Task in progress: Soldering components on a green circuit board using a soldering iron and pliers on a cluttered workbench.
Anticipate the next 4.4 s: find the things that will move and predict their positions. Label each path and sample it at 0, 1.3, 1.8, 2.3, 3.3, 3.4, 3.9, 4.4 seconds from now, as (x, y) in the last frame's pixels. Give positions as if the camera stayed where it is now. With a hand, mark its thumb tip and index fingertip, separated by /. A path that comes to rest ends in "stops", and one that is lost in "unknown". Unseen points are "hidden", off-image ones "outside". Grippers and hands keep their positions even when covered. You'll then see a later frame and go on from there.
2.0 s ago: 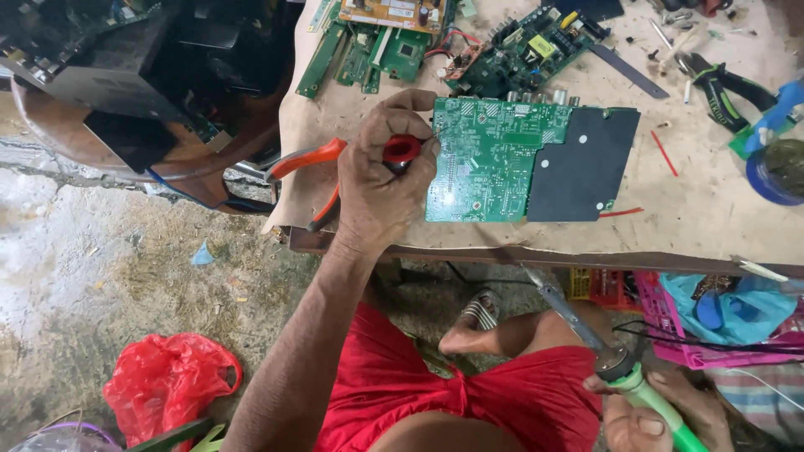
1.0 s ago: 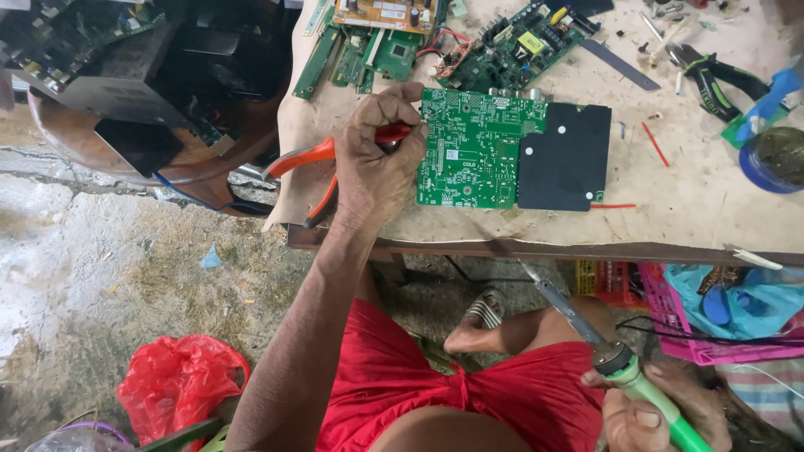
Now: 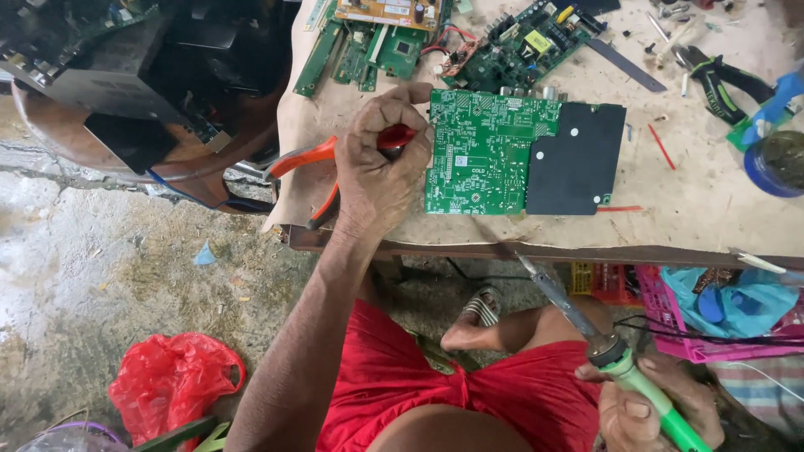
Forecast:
green circuit board with black shield: (525, 154) (522, 166) (513, 175) (530, 171) (511, 186) stops
green-handled soldering iron: (614, 359) (606, 371) (602, 369) (606, 374) (614, 364) (618, 361) (628, 317) (592, 289)
small red solder wire spool: (394, 137) (395, 145) (390, 162) (404, 165) (401, 183) (403, 185) (422, 196) (429, 208)
left hand: (426, 133)/(424, 132) (428, 140)/(418, 134) (424, 152)/(411, 143) (438, 148)/(426, 148) (419, 183)/(421, 176) (419, 184)/(420, 176) (441, 191)/(437, 182) (444, 192)/(447, 195)
right hand: (639, 400)/(649, 367) (635, 372)/(574, 380) (628, 378)/(588, 378) (634, 400)/(634, 393) (646, 364)/(587, 372) (654, 362)/(593, 368) (644, 344)/(655, 322) (610, 312)/(624, 288)

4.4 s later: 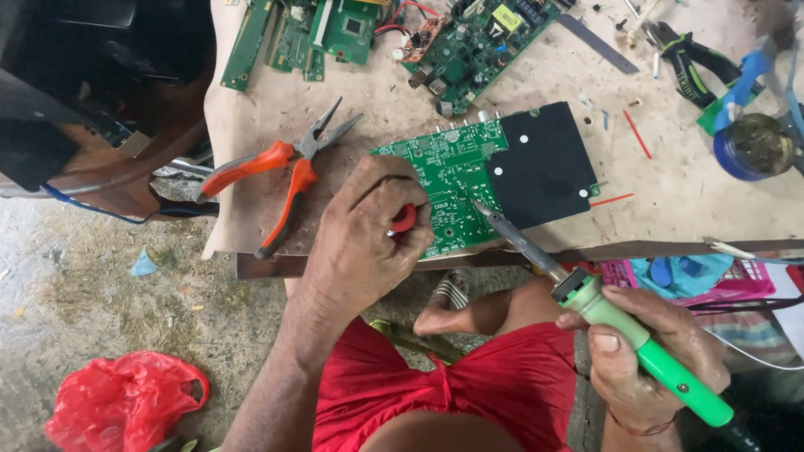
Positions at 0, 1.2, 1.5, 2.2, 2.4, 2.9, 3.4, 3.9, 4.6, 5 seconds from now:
green-handled soldering iron: (580, 293) (560, 283) stops
right hand: (602, 318)/(612, 288) (580, 309)/(592, 282) stops

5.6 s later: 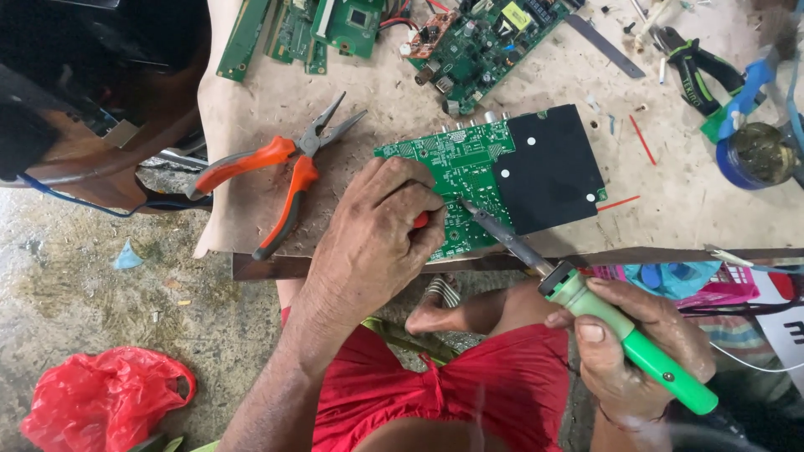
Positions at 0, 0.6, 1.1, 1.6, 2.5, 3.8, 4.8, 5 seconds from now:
green-handled soldering iron: (564, 284) (564, 283) (566, 282) (572, 284) (569, 290) (568, 286) (607, 308) (680, 296)
small red solder wire spool: (421, 221) (421, 219) (422, 217) (419, 218) (401, 214) (388, 211) stops
left hand: (438, 202)/(437, 212) (442, 204)/(439, 212) (440, 203)/(440, 210) (443, 203)/(439, 211) (428, 193)/(424, 199) (414, 192)/(412, 198) (415, 187)/(410, 191) (419, 196)/(414, 192)
right hand: (584, 310)/(595, 284) (584, 310)/(597, 282) (588, 310)/(600, 283) (595, 310)/(603, 283) (593, 317)/(602, 288) (590, 312)/(600, 285) (642, 319)/(614, 313) (636, 314)/(684, 333)

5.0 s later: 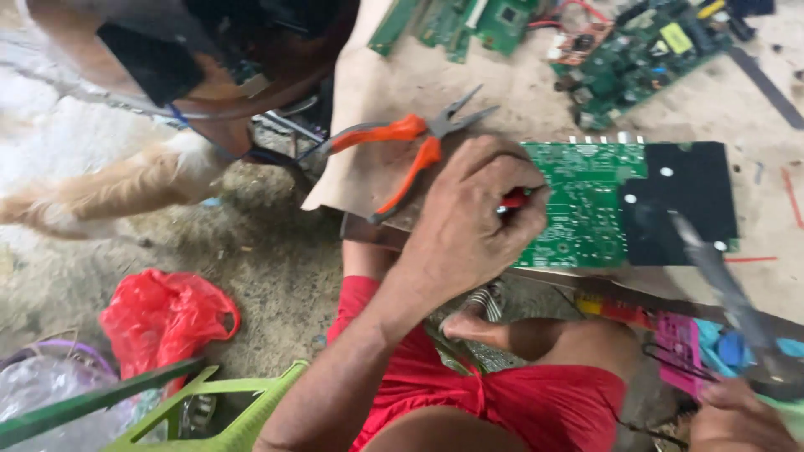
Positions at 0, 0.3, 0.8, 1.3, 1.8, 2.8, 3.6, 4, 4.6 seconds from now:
green circuit board with black shield: (621, 205) (621, 205) (621, 205) (621, 205) (621, 205) (621, 205) (621, 205) (621, 205) (626, 221)
green-handled soldering iron: (776, 374) (778, 383) (782, 400) (788, 427) (779, 414) (760, 410) (758, 384) (739, 385) (744, 390)
small red solder wire spool: (511, 201) (519, 198) (586, 382) (609, 426) (605, 419) (486, 306) (502, 220) (509, 224) (514, 206)
left hand: (543, 195)/(537, 190) (555, 197)/(546, 182) (636, 402)/(629, 386) (674, 443)/(652, 444) (664, 428)/(634, 412) (527, 292)/(508, 283) (539, 202)/(534, 198) (548, 206)/(546, 200) (543, 188)/(536, 188)

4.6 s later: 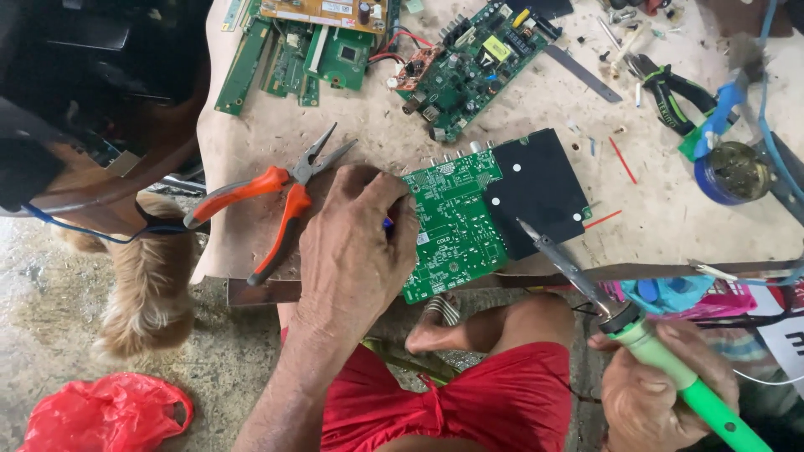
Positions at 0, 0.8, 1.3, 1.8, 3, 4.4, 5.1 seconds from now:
green circuit board with black shield: (487, 211) (495, 219) (494, 216) (500, 217) (521, 215) (502, 213) (500, 210)
green-handled soldering iron: (628, 329) (629, 344) (649, 351) (670, 358) (625, 350) (638, 342) (615, 221)
small red solder wire spool: (388, 223) (391, 243) (390, 226) (390, 209) (397, 218) (392, 227) (394, 214)
left hand: (407, 200)/(404, 201) (416, 210)/(416, 203) (421, 207)/(417, 212) (404, 216)/(413, 209) (432, 219)/(431, 216) (414, 202)/(414, 198) (412, 196)/(408, 200)
right hand: (651, 368)/(675, 338) (653, 393)/(671, 351) (606, 318)/(652, 345) (699, 370)/(715, 357) (657, 383)/(653, 351) (665, 396)/(670, 353) (598, 286)/(624, 234)

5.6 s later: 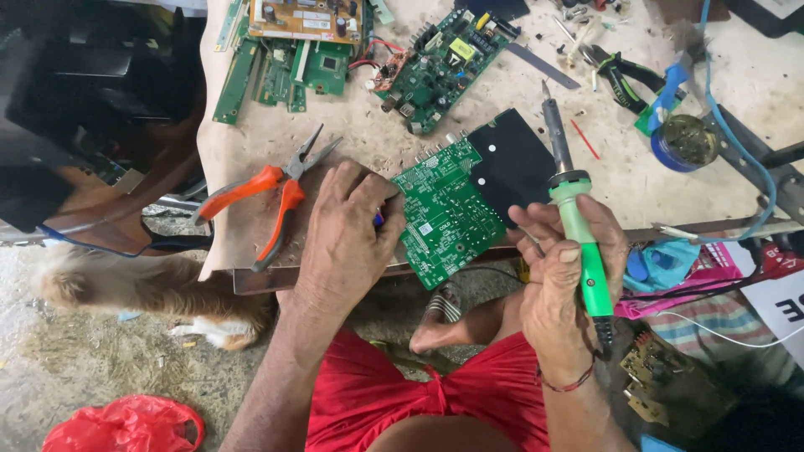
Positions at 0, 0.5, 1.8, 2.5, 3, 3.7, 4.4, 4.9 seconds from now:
green circuit board with black shield: (474, 196) (501, 178) (511, 178) stops
green-handled soldering iron: (570, 190) (607, 132) (617, 321) (604, 308) (600, 306) stops
left hand: (394, 203)/(391, 204) (451, 237)/(450, 237) (493, 211)/(489, 211) stops
right hand: (565, 251)/(584, 200) (611, 191)/(620, 139) (637, 360)/(633, 333) (629, 339)/(623, 313) (624, 339)/(616, 314) (617, 338)/(614, 312) stops

